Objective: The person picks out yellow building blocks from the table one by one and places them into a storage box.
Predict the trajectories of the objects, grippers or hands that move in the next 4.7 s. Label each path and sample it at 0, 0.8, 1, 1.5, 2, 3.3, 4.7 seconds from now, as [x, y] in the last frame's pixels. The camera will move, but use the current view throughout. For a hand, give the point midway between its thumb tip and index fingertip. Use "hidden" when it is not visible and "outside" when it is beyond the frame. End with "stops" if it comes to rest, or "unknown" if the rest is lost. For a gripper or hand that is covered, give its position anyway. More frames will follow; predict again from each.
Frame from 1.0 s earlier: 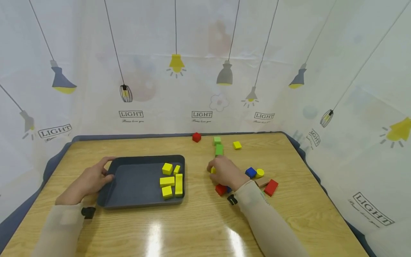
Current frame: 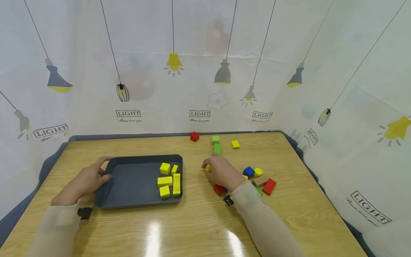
yellow cylinder block: [208, 168] [182, 170] [171, 173] [152, 183] [133, 193] stops
right hand: [204, 169] [181, 170] [170, 173] [142, 187] [136, 191] [199, 167] [215, 172]

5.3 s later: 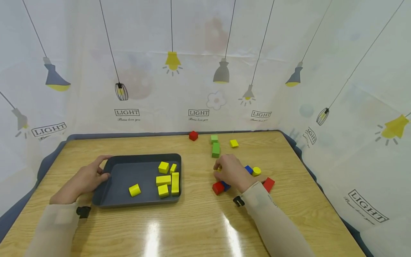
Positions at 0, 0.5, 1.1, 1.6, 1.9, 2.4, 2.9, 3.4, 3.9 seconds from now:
yellow square block: [219, 169] [213, 167] [181, 166] [155, 170] [154, 173] [152, 178] stops
right hand: [214, 169] [208, 166] [179, 166] [156, 170] [149, 171] [158, 166] [184, 152] [211, 141] [224, 139]

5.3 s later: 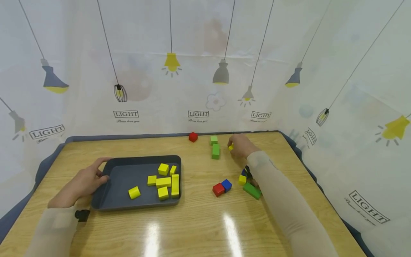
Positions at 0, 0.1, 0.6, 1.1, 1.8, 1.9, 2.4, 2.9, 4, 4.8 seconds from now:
flat yellow block: [231, 148] [230, 148] [226, 146] [212, 146] [179, 157] [175, 158] [154, 164] stops
right hand: [229, 148] [229, 148] [224, 146] [211, 148] [180, 159] [175, 160] [156, 164] [154, 163] [186, 164] [224, 164]

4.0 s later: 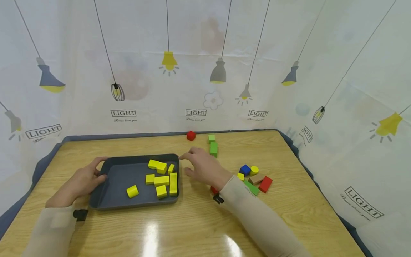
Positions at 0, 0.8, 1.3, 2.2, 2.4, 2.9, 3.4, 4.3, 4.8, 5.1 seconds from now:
yellow round disc block: [254, 170] [254, 170] [254, 170] [253, 168] [252, 168] [252, 165] [250, 161] [222, 162] [198, 167] [186, 170]
right hand: [184, 163] [222, 162] [241, 161] [246, 168] [246, 167] [248, 163] [246, 159] [219, 162] [197, 167] [185, 170]

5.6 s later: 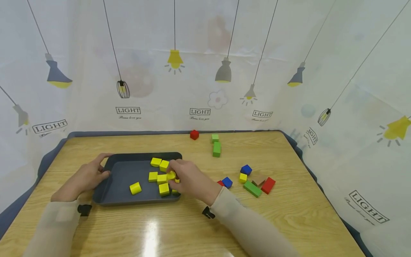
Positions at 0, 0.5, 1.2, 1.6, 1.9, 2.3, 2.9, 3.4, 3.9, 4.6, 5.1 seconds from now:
yellow round disc block: [171, 175] [156, 182] [151, 192] stops
right hand: [171, 175] [157, 182] [153, 185] [158, 184] [167, 183] [183, 178] [205, 173] [224, 170] [234, 173] stops

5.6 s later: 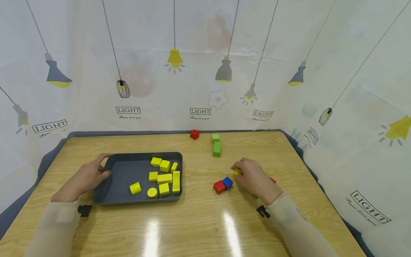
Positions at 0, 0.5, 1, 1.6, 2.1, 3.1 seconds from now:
small yellow cube: [237, 172] [225, 169] [209, 170] [185, 173] [174, 175] [138, 193]
right hand: [232, 171] [221, 169] [206, 170] [183, 174] [172, 176] [140, 191]

